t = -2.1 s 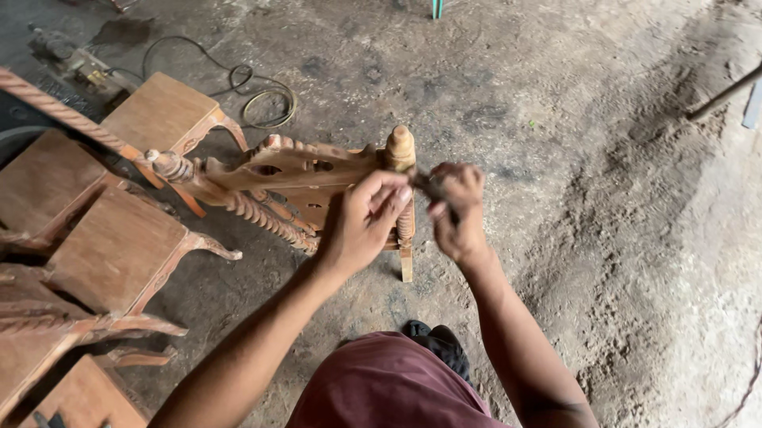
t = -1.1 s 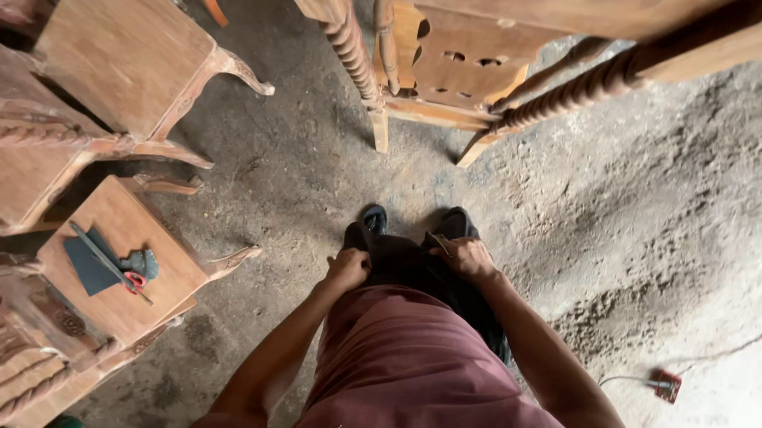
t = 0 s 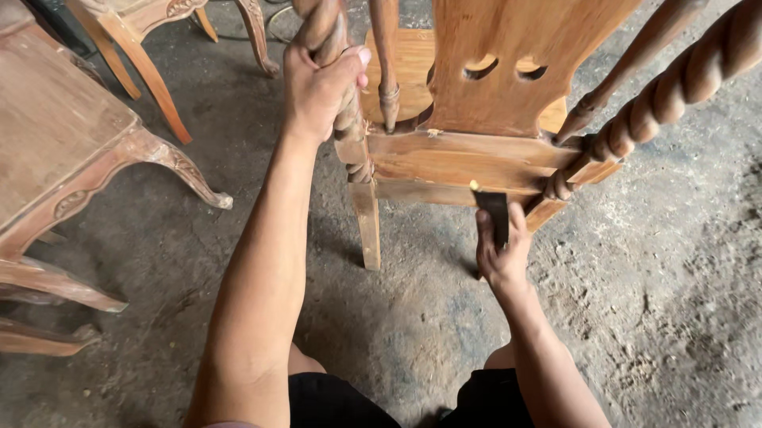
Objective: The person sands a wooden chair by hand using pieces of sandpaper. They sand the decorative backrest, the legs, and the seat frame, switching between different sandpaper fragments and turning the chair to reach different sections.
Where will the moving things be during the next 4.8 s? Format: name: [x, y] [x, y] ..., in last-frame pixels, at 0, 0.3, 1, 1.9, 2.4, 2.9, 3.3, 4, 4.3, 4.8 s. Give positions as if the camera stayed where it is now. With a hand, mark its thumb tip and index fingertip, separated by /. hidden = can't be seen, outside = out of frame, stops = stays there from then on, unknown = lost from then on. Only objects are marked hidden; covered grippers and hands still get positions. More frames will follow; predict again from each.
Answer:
folded yellow-backed black sandpaper: [492, 212] [620, 147] [537, 166] [477, 184] [475, 180] [415, 187] [414, 183] [512, 164] [453, 165] [405, 223]
carved wooden chair with twisted posts: [482, 119] [469, 174] [466, 169] [456, 185] [463, 176] [488, 175] [483, 176] [473, 163] [470, 164] [462, 162]
left hand: [363, 49]/[357, 46] [352, 85]/[352, 86] [361, 108]/[351, 95] [361, 127]/[340, 95] [369, 130]/[353, 116] [373, 125]/[357, 116] [368, 124]/[352, 111] [366, 123]/[347, 98] [365, 127]/[350, 115] [361, 120]/[347, 107]
right hand: [482, 211]/[482, 209] [605, 148]/[626, 115] [540, 171]/[540, 168] [471, 201]/[451, 180] [468, 193]/[462, 175] [418, 204]/[414, 176] [438, 203]/[438, 175] [493, 173]/[483, 157] [447, 181]/[437, 171] [394, 230]/[391, 214]

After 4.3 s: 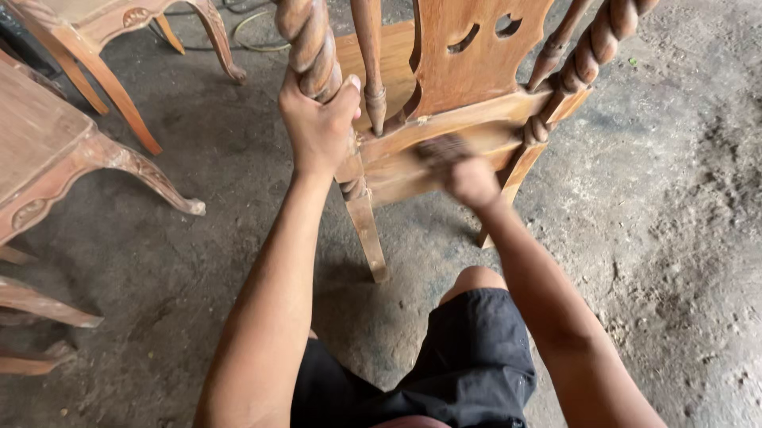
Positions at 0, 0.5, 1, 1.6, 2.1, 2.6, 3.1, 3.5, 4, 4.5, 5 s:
folded yellow-backed black sandpaper: [438, 152] [396, 212] [452, 172] [439, 129] [405, 177] [400, 219] [376, 121] [376, 134] [373, 115] [376, 128] [371, 121]
carved wooden chair with twisted posts: [464, 95] [455, 100] [473, 83] [493, 89] [474, 84] [477, 79] [475, 76] [464, 74] [465, 79] stops
left hand: [354, 83]/[339, 70] [350, 78]/[336, 64] [354, 75]/[340, 68] [380, 73]/[370, 63] [368, 160]/[328, 136] [385, 223]/[397, 220] outside [347, 13]/outside [346, 10]/outside [342, 7]/outside [342, 16]/outside
right hand: [434, 169]/[423, 161] [385, 220]/[381, 205] [451, 188]/[452, 163] [425, 149]/[436, 123] [411, 211]/[405, 189] [399, 261]/[386, 209] [367, 138]/[379, 156] [369, 141]/[369, 148] [367, 120]/[378, 154] [367, 134]/[369, 153] [361, 130]/[381, 157]

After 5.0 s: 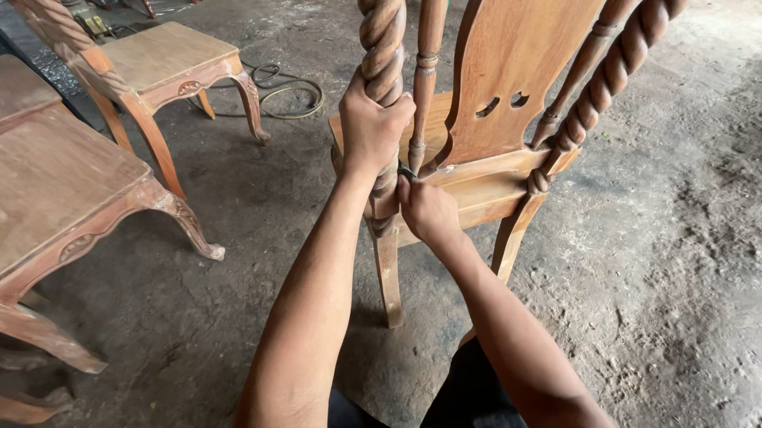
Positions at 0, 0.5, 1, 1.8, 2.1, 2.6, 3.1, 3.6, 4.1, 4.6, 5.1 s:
folded yellow-backed black sandpaper: [407, 175] [434, 187] [411, 197] [457, 175] [437, 170] [446, 150] [453, 139] [434, 171] [439, 158] [442, 157] [435, 169]
carved wooden chair with twisted posts: [482, 145] [482, 144] [487, 147] [486, 139] [484, 142] [485, 136] [491, 132] [478, 141] stops
left hand: [404, 98]/[395, 83] [406, 98]/[400, 67] [402, 98]/[396, 92] [405, 94]/[399, 76] [408, 89]/[399, 70] [410, 89]/[395, 70] [411, 89]/[399, 73] [412, 85]/[394, 76] stops
right hand: [400, 181]/[413, 204] [430, 191]/[429, 206] [411, 201]/[410, 217] [447, 202]/[444, 171] [424, 180]/[439, 210] [447, 160]/[444, 148] [447, 160]/[452, 139] [425, 181]/[433, 183] [429, 172]/[437, 161] [431, 173]/[440, 174] [423, 183]/[434, 189]

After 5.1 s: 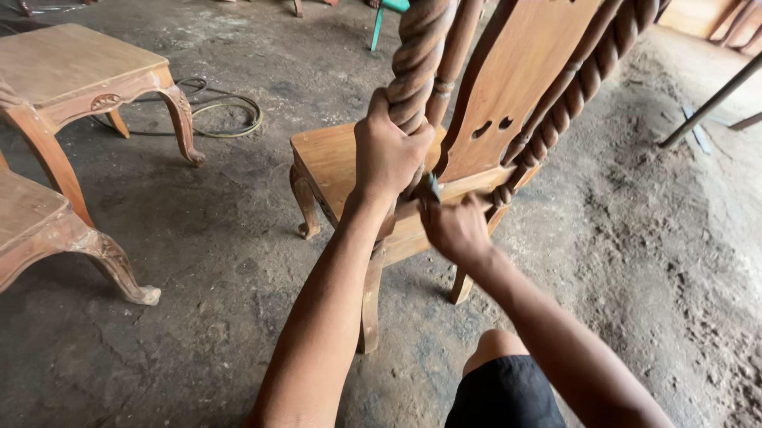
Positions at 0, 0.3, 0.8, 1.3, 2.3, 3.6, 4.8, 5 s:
folded yellow-backed black sandpaper: [430, 188] [426, 190] [439, 180] [453, 123] [465, 143] [505, 36] outside outside
carved wooden chair with twisted posts: [470, 160] [471, 160] [470, 160] [464, 181] [491, 163] [491, 132] [482, 139] [478, 130]
left hand: [426, 115]/[405, 99] [425, 115]/[404, 99] [424, 115]/[403, 104] [425, 119]/[407, 101] [475, 155]/[456, 123] [527, 25]/[519, 27] outside outside
right hand: [421, 203]/[428, 207] [420, 206]/[424, 202] [443, 191]/[436, 162] [456, 149]/[460, 146] [523, 102]/[538, 98] [519, 82]/[523, 94] [517, 83]/[521, 95] [516, 80]/[521, 87]

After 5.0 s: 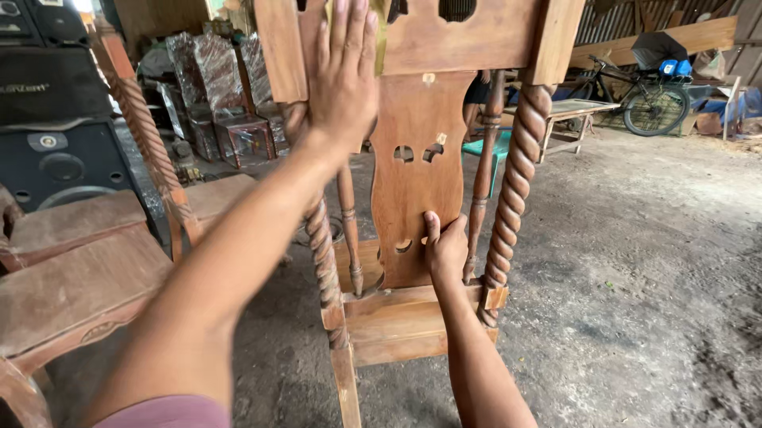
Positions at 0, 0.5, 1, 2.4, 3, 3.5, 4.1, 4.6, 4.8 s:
folded yellow-backed black sandpaper: [363, 33] [412, 2] outside [301, 298] [310, 320] [315, 402] [323, 417] outside outside
carved wooden chair with twisted posts: [407, 250] [407, 243] [406, 243] [405, 268] [404, 279] [382, 303] stops
left hand: [368, 64]/[382, 22] [428, 19]/outside outside [298, 281]/[294, 261] [315, 345]/[326, 324] [298, 387]/[311, 386] [313, 409]/[320, 394] [316, 422]/[321, 400] [317, 422]/[319, 396]
right hand: [429, 212]/[451, 217] [427, 210]/[449, 216] [423, 214]/[445, 218] [428, 219]/[450, 226] [430, 227]/[447, 234] [321, 398]/[328, 363] [338, 399]/[334, 377] [333, 407]/[340, 402] [336, 407]/[337, 400]

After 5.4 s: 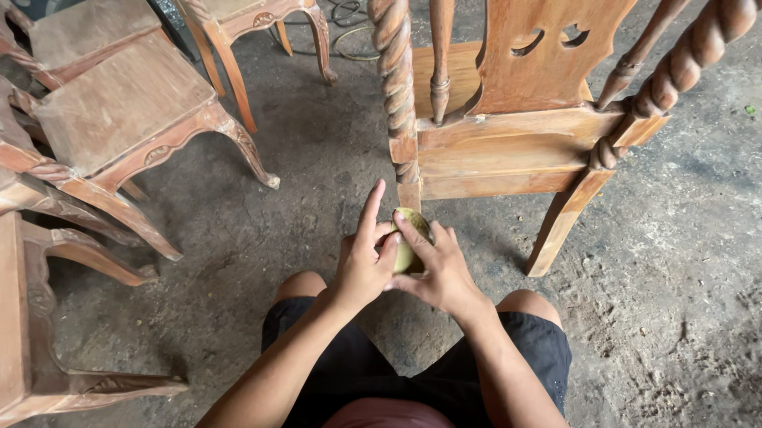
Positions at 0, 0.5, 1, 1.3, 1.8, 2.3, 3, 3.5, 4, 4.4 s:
folded yellow-backed black sandpaper: [410, 240] [456, 250] [441, 258] [437, 263] [442, 260] [456, 256] [481, 243] [436, 221] [439, 144] [421, 135]
carved wooden chair with twisted posts: [530, 93] [530, 93] [530, 93] [530, 93] [530, 93] [530, 93] [530, 93] [530, 93] [525, 79] [522, 66]
left hand: [398, 235]/[378, 182] [388, 251]/[390, 211] [401, 269]/[421, 216] [406, 270]/[426, 220] [411, 274]/[429, 218] [416, 272]/[434, 217] [423, 238]/[423, 234] [432, 208]/[429, 189] outside outside
right hand: [392, 279]/[399, 219] [436, 259]/[464, 214] [421, 267]/[438, 222] [421, 263]/[433, 228] [421, 264]/[430, 229] [438, 260]/[437, 232] [457, 248]/[452, 226] [433, 222]/[440, 186] [441, 137]/[422, 151] [417, 130]/[405, 135]

